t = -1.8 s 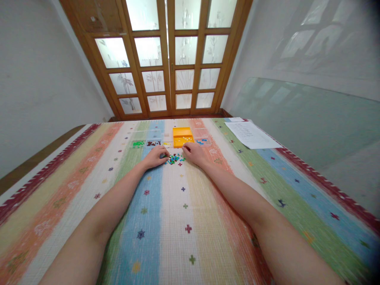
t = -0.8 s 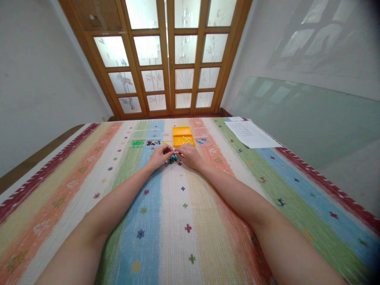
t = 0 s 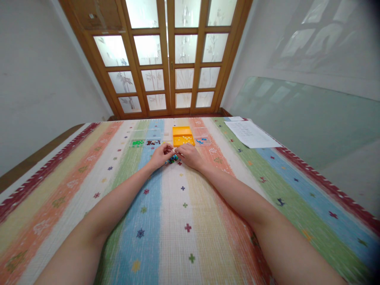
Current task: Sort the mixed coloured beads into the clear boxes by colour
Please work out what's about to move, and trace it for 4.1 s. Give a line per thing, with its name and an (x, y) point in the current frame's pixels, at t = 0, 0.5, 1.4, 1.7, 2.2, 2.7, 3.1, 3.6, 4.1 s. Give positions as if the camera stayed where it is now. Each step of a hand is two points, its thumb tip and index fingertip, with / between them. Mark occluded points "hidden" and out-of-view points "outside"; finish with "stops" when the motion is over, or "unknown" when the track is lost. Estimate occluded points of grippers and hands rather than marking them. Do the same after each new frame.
white bead: (175, 150) (185, 142) hidden hidden hidden hidden hidden hidden hidden
left hand: (175, 153)/(173, 150) (174, 158)/(175, 154) (170, 160)/(172, 151) (169, 157)/(171, 152) (164, 153)/(168, 152) (163, 153)/(167, 152) (164, 154)/(166, 153) (162, 154)/(165, 154) (161, 150)/(162, 150)
right hand: (176, 154)/(176, 155) (187, 145)/(185, 145) (175, 162)/(175, 151) (175, 157)/(177, 152) (179, 155)/(180, 151) stops

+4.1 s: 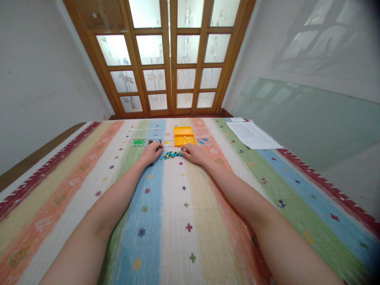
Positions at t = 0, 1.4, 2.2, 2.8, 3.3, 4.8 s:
blue bead: hidden hidden (182, 155) (183, 153) (199, 138) hidden
right hand: (181, 153)/(181, 151) (186, 155)/(184, 155) (184, 155)/(182, 156) (185, 153)/(183, 153) (200, 139)/(198, 138) (181, 151)/(178, 152)

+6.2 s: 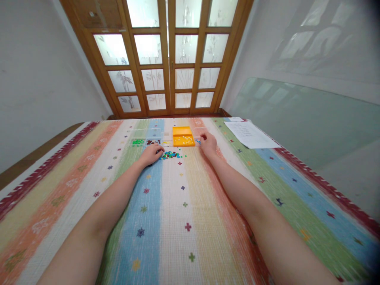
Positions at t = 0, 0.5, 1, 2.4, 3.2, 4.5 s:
green bead: hidden hidden (167, 152) (142, 137) hidden hidden
green bead: hidden hidden hidden hidden (163, 155) (142, 138)
left hand: (162, 152)/(164, 153) (164, 152)/(166, 152) (167, 153)/(170, 151) (140, 137)/(144, 138) (162, 155)/(165, 156) (144, 138)/(145, 137)
right hand: (203, 138)/(200, 137) (189, 145)/(186, 145) (182, 152)/(179, 153) (187, 148)/(183, 148) stops

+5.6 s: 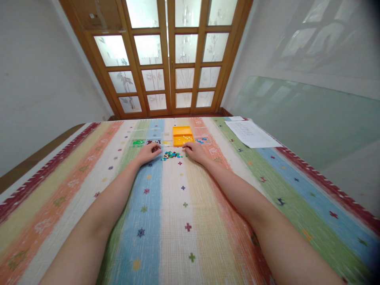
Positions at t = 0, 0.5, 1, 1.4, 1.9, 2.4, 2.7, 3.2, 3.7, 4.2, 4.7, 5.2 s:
dark red bead: hidden hidden (163, 154) (165, 152) (154, 142) hidden hidden hidden hidden hidden hidden hidden
yellow bead: hidden hidden hidden hidden hidden hidden hidden (161, 153) (170, 142) hidden hidden hidden
left hand: (161, 151)/(162, 150) (166, 159)/(165, 154) (164, 155)/(164, 155) (164, 154)/(165, 154) (154, 143)/(155, 142) (151, 143)/(152, 139) (157, 154)/(158, 155) (160, 155)/(160, 155) (170, 145)/(171, 144) (170, 140)/(174, 136) (157, 155)/(160, 153) (160, 155)/(161, 155)

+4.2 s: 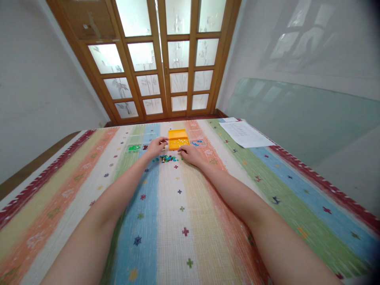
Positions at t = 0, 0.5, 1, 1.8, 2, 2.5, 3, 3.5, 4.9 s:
green bead: hidden hidden hidden (158, 158) (158, 156) (135, 146) hidden hidden hidden
left hand: (166, 144)/(169, 140) (153, 160)/(157, 158) (156, 159)/(157, 160) (158, 161)/(160, 161) (158, 157)/(159, 158) (135, 146)/(134, 145) (136, 147)/(137, 145) (148, 152)/(151, 151) (158, 160)/(160, 161)
right hand: (182, 152)/(178, 152) (182, 152)/(178, 153) (182, 152)/(178, 153) (182, 152)/(178, 153) (182, 152)/(178, 153) (182, 152)/(178, 153) (173, 158)/(170, 159) (161, 174)/(156, 167) (174, 158)/(169, 157)

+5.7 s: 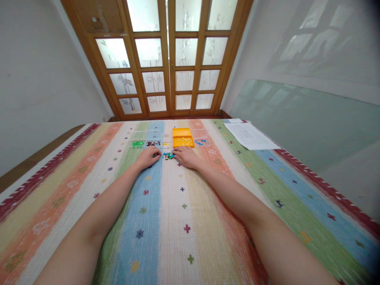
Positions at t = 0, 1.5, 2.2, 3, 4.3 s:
blue bead: hidden (171, 153) (197, 137) hidden hidden
green bead: (161, 155) (161, 154) (160, 154) (137, 141) hidden
left hand: (159, 156)/(161, 157) (159, 156)/(161, 157) (159, 155)/(160, 155) (138, 141)/(138, 140) (161, 156)/(163, 156)
right hand: (174, 157)/(171, 154) (173, 157)/(169, 155) (199, 138)/(196, 137) (195, 142)/(193, 143) (184, 149)/(183, 152)

